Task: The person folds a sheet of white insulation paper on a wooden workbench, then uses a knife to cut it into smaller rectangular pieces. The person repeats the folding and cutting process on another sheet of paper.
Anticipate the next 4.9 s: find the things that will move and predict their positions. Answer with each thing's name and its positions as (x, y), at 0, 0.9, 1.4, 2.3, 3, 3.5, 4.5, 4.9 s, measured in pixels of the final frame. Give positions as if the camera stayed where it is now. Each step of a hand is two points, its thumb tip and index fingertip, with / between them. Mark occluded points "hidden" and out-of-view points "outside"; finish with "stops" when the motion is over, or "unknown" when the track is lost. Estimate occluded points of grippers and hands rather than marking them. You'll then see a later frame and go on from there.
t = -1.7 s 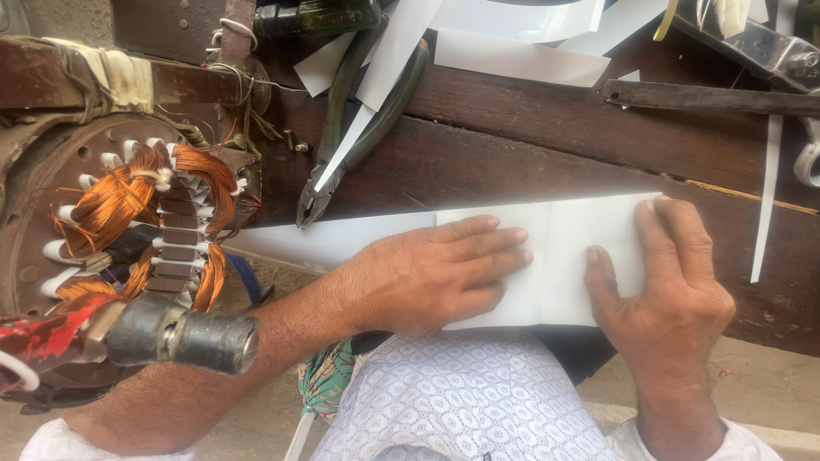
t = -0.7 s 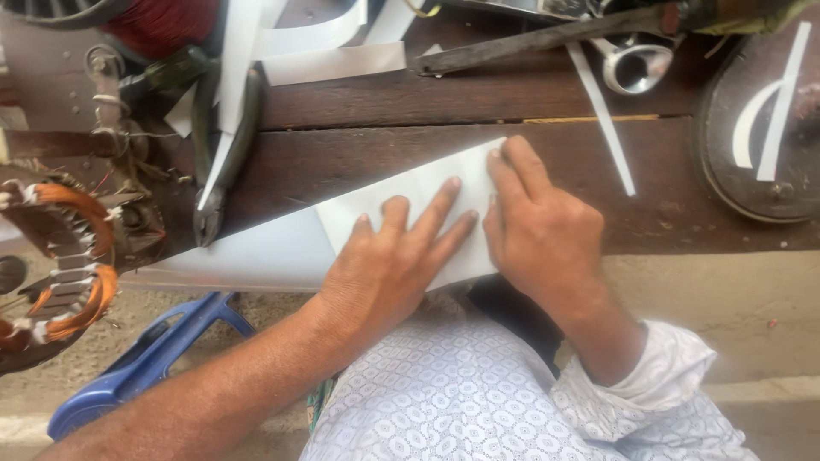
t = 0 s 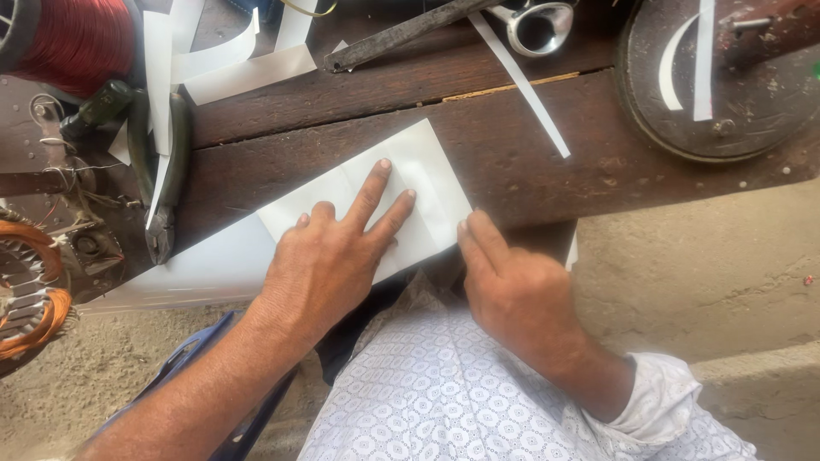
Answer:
long white insulation paper sheet: (320, 230) (290, 252) (289, 252) (295, 234) (293, 242) (286, 236) (287, 239) (283, 243)
long-bladed knife: (416, 28) (498, 17) (582, 33) (606, 18) (596, 20) (617, 79) (616, 74) (664, 58)
left hand: (385, 246)/(409, 200) (398, 221)/(467, 177) (411, 214)/(421, 196) (407, 207)/(421, 180) (407, 210)/(424, 183) (404, 208)/(428, 178) (443, 249)/(427, 170) (445, 243)/(423, 167)
right hand: (474, 254)/(467, 229) (417, 83)/(410, 64) (454, 111)/(436, 120) (433, 93)/(449, 81) (415, 86)/(431, 76) (477, 190)/(467, 190) (480, 190)/(473, 192) (523, 171)/(516, 173)

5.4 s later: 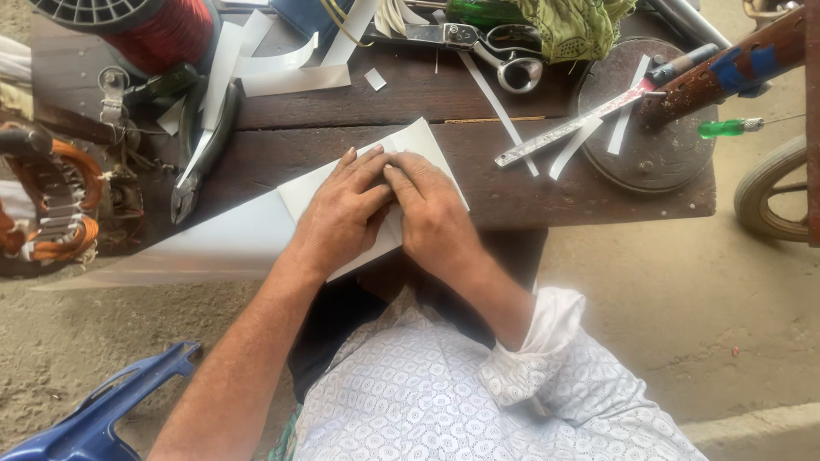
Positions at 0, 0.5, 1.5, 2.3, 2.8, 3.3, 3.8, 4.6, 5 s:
long white insulation paper sheet: (295, 224) (305, 207) (289, 225) (301, 228) (257, 244) (260, 234) (271, 230) (271, 233) (270, 237)
left hand: (390, 204)/(399, 187) (375, 198)/(386, 175) (373, 220)/(323, 160) (364, 225)/(329, 193) (368, 208)/(377, 210) (407, 234)/(398, 226) (504, 261)/(496, 195) (480, 268)/(467, 213) (476, 269)/(464, 218)
right hand: (408, 197)/(391, 165) (384, 197)/(389, 148) (379, 205)/(434, 127) (430, 214)/(421, 185) (457, 185)/(457, 173) (448, 195)/(457, 161) (466, 182)/(462, 152) (451, 193)/(455, 158) (453, 192)/(457, 161)

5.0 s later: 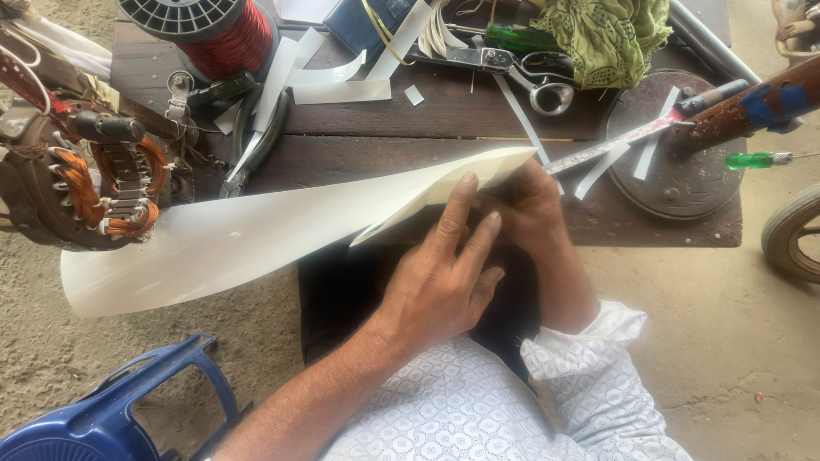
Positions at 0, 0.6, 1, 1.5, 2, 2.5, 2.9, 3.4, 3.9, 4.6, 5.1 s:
long white insulation paper sheet: (301, 224) (299, 225) (302, 219) (299, 227) (317, 225) (331, 224) (327, 223) (320, 225) (322, 223) (325, 223) (346, 212)
straight white paper strip: (341, 92) (341, 92) (341, 92) (341, 92) (341, 92) (341, 92) (347, 85) (351, 92) (364, 104) stops
curved white paper strip: (332, 74) (332, 74) (332, 74) (332, 74) (332, 74) (332, 74) (332, 74) (332, 74) (347, 72) (336, 64) (338, 58)
left hand: (497, 271)/(489, 219) (488, 292)/(477, 251) (446, 281)/(435, 240) (443, 265)/(418, 223) (286, 136)/(279, 105) (357, 138)/(377, 133) (317, 155)/(340, 145) (309, 155)/(326, 128) (318, 148)/(331, 116) (308, 157)/(307, 121) (311, 146)/(303, 123)
right hand: (477, 197)/(485, 166) (478, 199)/(486, 174) (477, 198)/(485, 177) (481, 199)/(486, 194) (483, 199)/(483, 198) (486, 201)/(493, 213) (479, 194)/(479, 181) stops

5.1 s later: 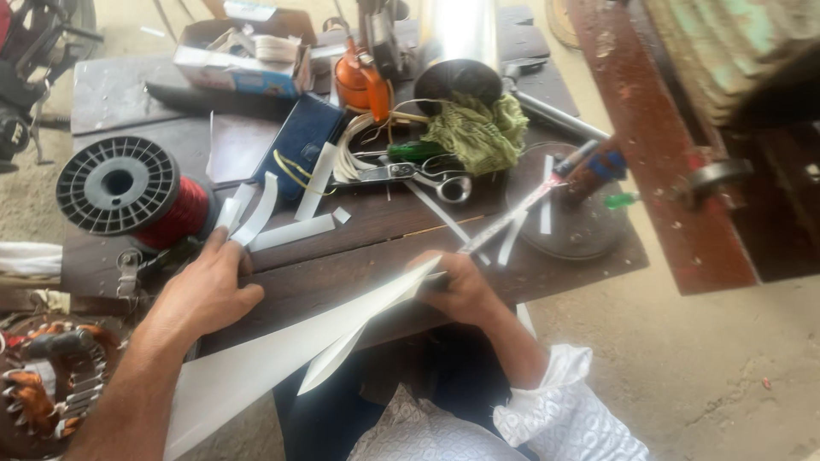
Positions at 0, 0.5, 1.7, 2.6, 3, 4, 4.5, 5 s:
long white insulation paper sheet: (295, 348) (349, 326) (380, 420) (333, 362) (362, 362) (356, 253) (303, 225) (297, 224)
long-bladed knife: (532, 199) (532, 199) (532, 199) (532, 199) (532, 199) (532, 199) (532, 199) (508, 206)
curved white paper strip: (260, 211) hidden (234, 259) stops
left hand: (252, 292)/(241, 273) (305, 284)/(300, 258) (287, 449)/(257, 409) (302, 400)/(288, 362) (330, 398)/(301, 361) unknown
right hand: (414, 291)/(409, 277) (404, 306)/(410, 292) (457, 375)/(448, 365) (403, 302)/(401, 263) (415, 305)/(415, 273) (409, 335)/(404, 326) (405, 332)/(402, 323) (517, 194)/(509, 195)

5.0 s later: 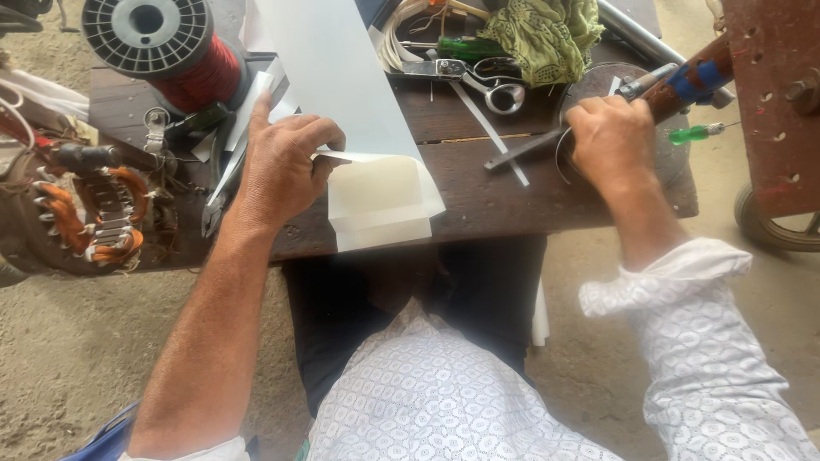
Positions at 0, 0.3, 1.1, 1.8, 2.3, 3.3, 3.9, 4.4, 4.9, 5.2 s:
long white insulation paper sheet: (346, 109) (354, 117) (348, 144) (367, 156) (369, 174) (370, 108) (380, 136) (471, 166) (550, 247) (579, 272)
folded white paper piece: hidden hidden hidden hidden hidden (341, 194) (327, 179) (356, 183) (379, 198) (466, 176)
long-bladed knife: (570, 131) (507, 126) (527, 254) (513, 265) (492, 274) (522, 161) (546, 174) stops
left hand: (339, 156)/(340, 151) (331, 158)/(338, 156) (418, 220)/(424, 192) (412, 224)/(423, 191) (411, 223)/(421, 189) (384, 288)/(379, 183) (336, 237)/(334, 220) (369, 248)/(381, 228) (383, 245)/(401, 246) (473, 231)/(488, 223)
right hand: (581, 121)/(571, 122) (516, 128)/(509, 122) (491, 243)/(509, 243) (492, 255)/(516, 264) (467, 263)/(488, 278) (513, 154)/(533, 152) (436, 256)/(421, 252) (585, 307)/(566, 299) (639, 358)/(624, 337) (659, 355)/(634, 343)

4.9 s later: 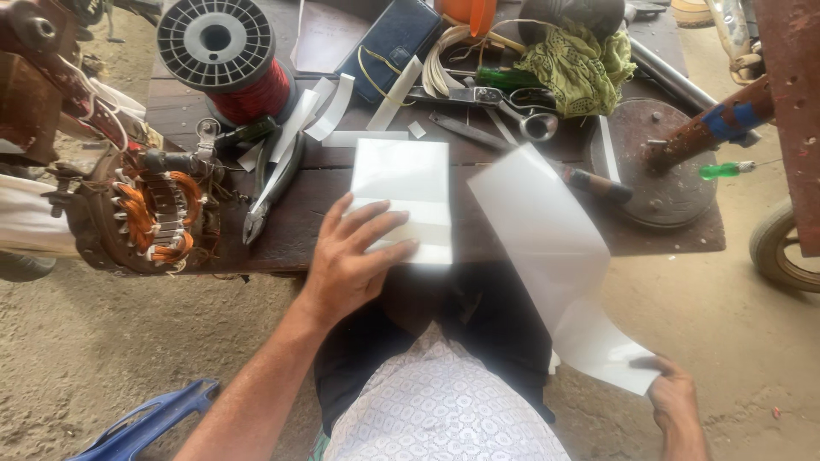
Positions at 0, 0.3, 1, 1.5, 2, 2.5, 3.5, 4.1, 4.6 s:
long white insulation paper sheet: (557, 262) (586, 288) (580, 311) (567, 317) (546, 342) (405, 338) (408, 349) (424, 340) (434, 338)
folded white paper piece: (402, 199) (488, 182) (469, 145) stops
left hand: (400, 246)/(418, 248) (490, 237)/(505, 229) (385, 206)/(384, 174) (302, 187)/(280, 164) (324, 181)/(290, 142) (319, 188)/(287, 150) (323, 179)/(292, 157) (343, 136)/(306, 80) (361, 138)/(357, 103)
right hand: (642, 379)/(627, 357) (662, 376)/(638, 363) (616, 391)/(614, 388) (599, 381)/(603, 387) (622, 383)/(612, 385) (440, 349)/(438, 342) (415, 365)/(421, 361) (429, 362)/(435, 355) (437, 362)/(443, 354)

